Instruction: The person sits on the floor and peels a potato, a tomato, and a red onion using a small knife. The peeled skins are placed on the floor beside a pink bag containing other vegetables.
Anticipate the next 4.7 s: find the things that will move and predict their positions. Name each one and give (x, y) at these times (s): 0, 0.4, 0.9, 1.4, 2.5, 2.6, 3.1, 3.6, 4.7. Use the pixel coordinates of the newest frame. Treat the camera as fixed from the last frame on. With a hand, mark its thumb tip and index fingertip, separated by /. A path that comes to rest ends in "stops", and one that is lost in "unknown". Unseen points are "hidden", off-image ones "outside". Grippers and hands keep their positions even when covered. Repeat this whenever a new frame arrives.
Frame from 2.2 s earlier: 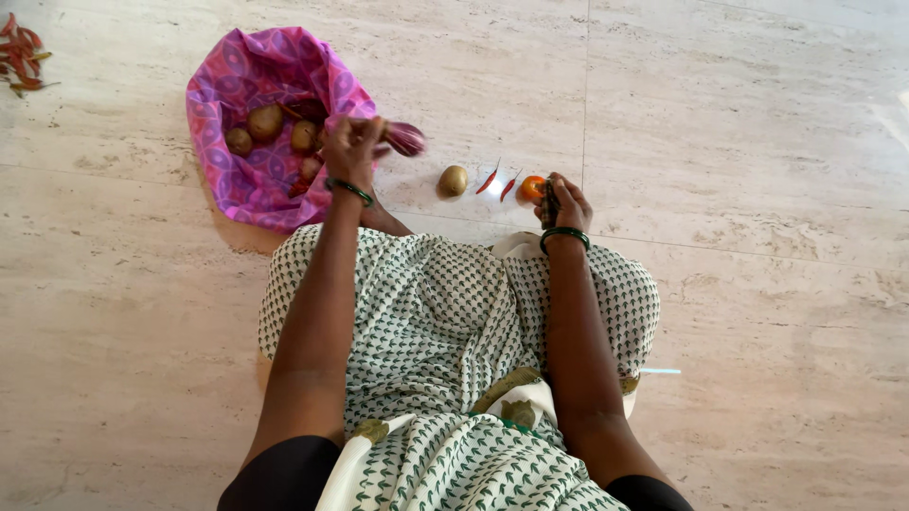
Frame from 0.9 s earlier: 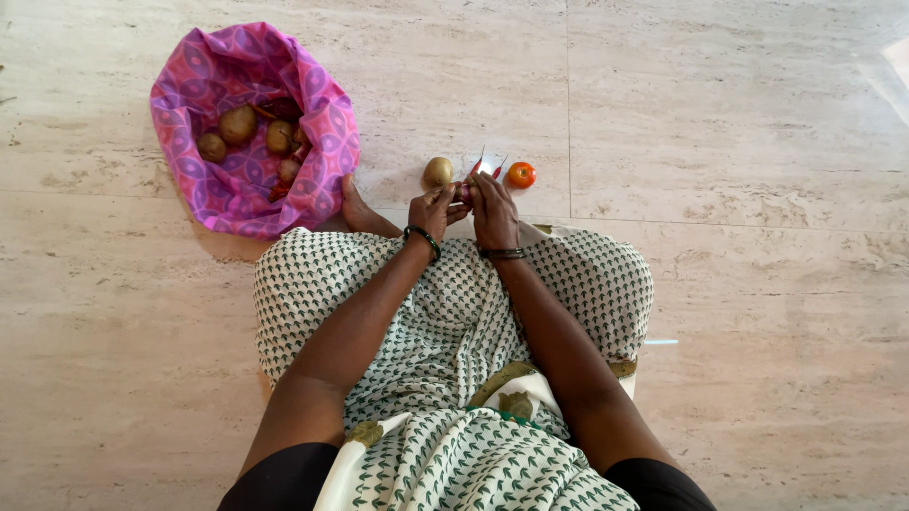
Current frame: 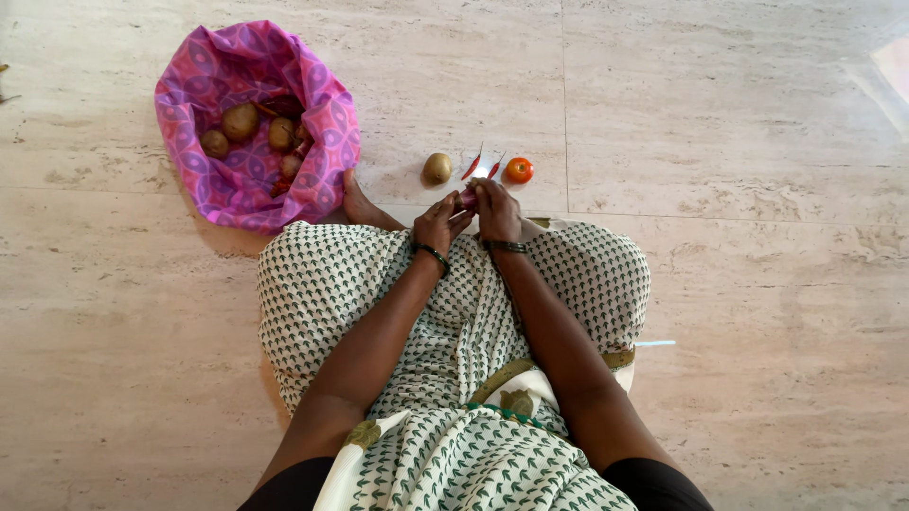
small dark-handled knife: (473, 185) hidden hidden hidden (459, 187) (449, 200) (477, 185) (448, 199) (476, 190)
left hand: (450, 198)/(458, 194) (449, 195)/(457, 191) (450, 193)/(459, 188) (466, 200)/(470, 195) (447, 189)/(452, 183) (436, 187)/(446, 183) (446, 183)/(466, 194) (432, 182)/(453, 202) (457, 184)/(462, 212)
right hand: (479, 188)/(475, 181) (468, 194)/(464, 183) (468, 195)/(464, 181) (477, 186)/(474, 176) (469, 196)/(464, 186) (457, 205)/(451, 197) (484, 190)/(482, 181) (460, 207)/(452, 200) (482, 192)/(478, 184)

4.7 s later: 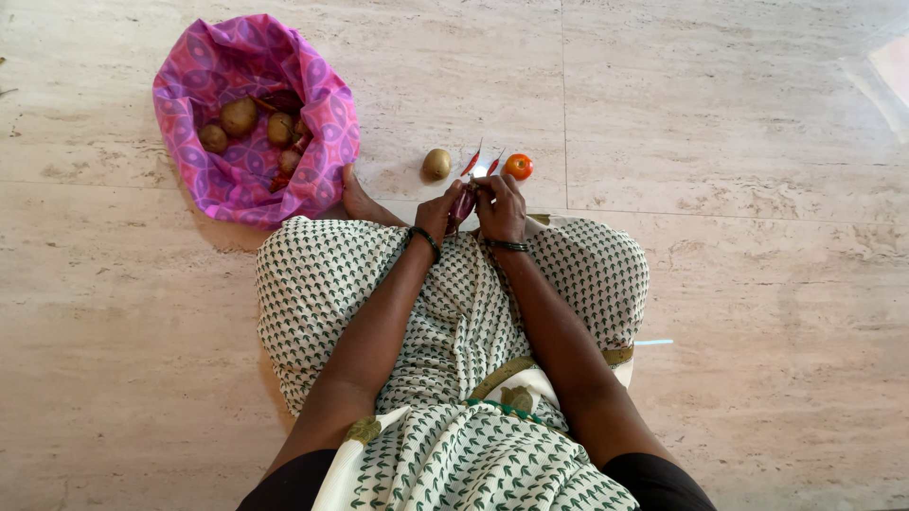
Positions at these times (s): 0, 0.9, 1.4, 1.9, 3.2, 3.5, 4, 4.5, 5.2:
small purple striped eggplant: (463, 203) (462, 200) (456, 199) (450, 193) (449, 195) (457, 203) (457, 208) (462, 220) (464, 224)
small dark-handled knife: (476, 186) (474, 186) (473, 189) (448, 202) (447, 203) (468, 191) (464, 197) (470, 210) (478, 214)
left hand: (457, 180)/(462, 209) (457, 182)/(464, 193) (446, 182)/(456, 197) (436, 178)/(448, 193) (438, 184)/(447, 193) (449, 187)/(457, 198) (449, 192)/(458, 196) (455, 203)/(462, 209) (456, 210)/(465, 215)
right hand: (482, 189)/(478, 180) (479, 191)/(475, 183) (479, 192)/(474, 184) (457, 208)/(452, 199) (462, 209)/(455, 198) (476, 197)/(473, 186) (475, 201)/(471, 192) (477, 216)/(475, 206) (482, 220)/(478, 211)

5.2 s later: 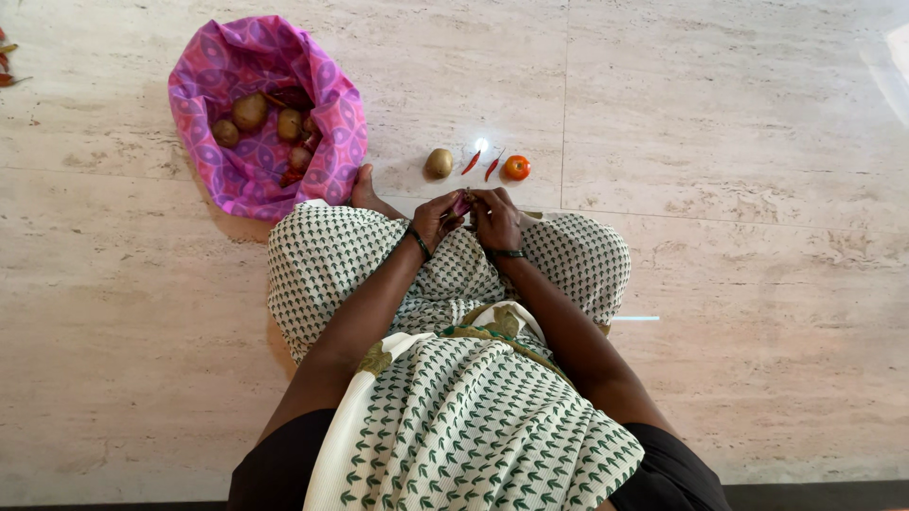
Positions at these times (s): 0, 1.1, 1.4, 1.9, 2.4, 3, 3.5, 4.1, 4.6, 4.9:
right hand: (477, 204)/(474, 195) (473, 206)/(468, 192) (475, 204)/(470, 191) (478, 202)/(475, 188) (469, 209)/(462, 195) (463, 212)/(454, 198) (463, 212)/(454, 200) (473, 205)/(468, 192) (476, 200)/(473, 188) (464, 212)/(454, 199)

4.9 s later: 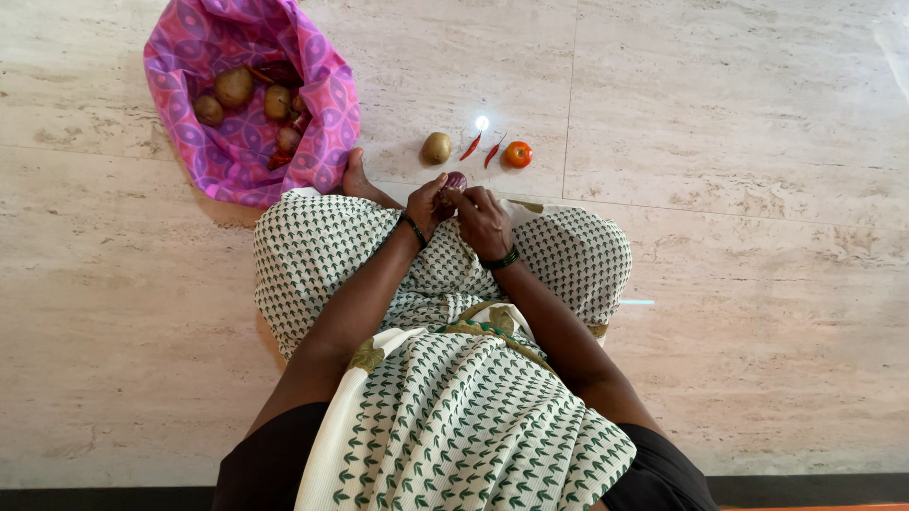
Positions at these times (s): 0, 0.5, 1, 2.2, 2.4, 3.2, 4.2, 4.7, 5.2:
right hand: (463, 202)/(453, 187) (477, 190)/(474, 175) (478, 188)/(473, 173) (464, 201)/(453, 186) (477, 189)/(472, 174) (475, 190)/(471, 173) (460, 207)/(445, 191) (476, 190)/(471, 174) (472, 194)/(464, 177)

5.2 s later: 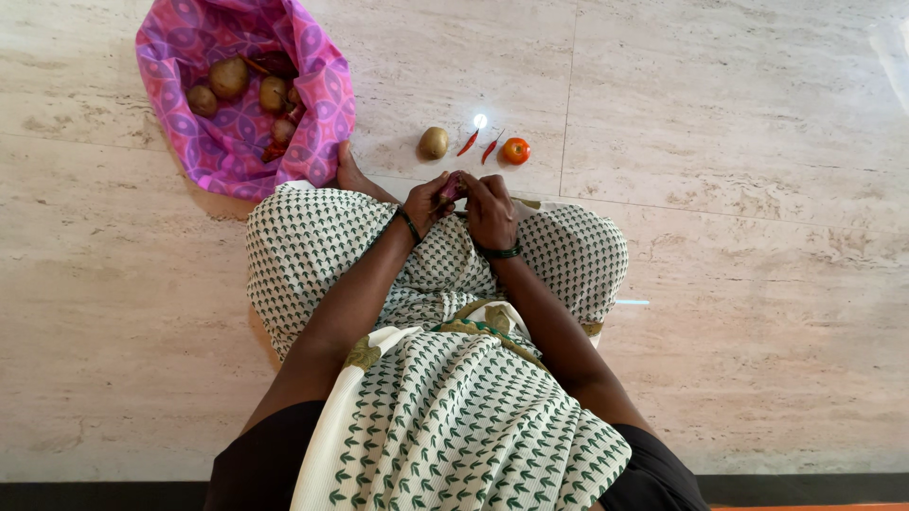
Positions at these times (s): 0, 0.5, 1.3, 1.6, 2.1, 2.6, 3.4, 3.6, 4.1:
right hand: (473, 191)/(465, 174) (460, 203)/(447, 188) (459, 203)/(447, 185) (473, 189)/(470, 172) (463, 199)/(450, 183) (469, 192)/(463, 176) (460, 199)/(448, 184) (465, 198)/(454, 181) (458, 198)/(447, 183)

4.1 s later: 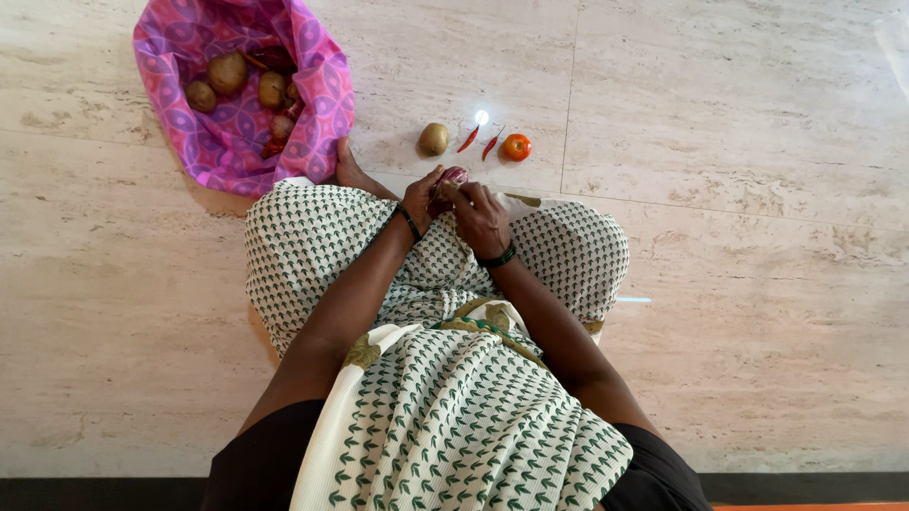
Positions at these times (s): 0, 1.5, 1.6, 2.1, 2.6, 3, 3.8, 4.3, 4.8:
right hand: (459, 195)/(448, 180) (463, 201)/(448, 183) (470, 192)/(458, 174) (459, 198)/(444, 181) (471, 189)/(464, 170) (474, 188)/(465, 168) (475, 185)/(472, 166) (472, 188)/(465, 169) (462, 199)/(448, 180)

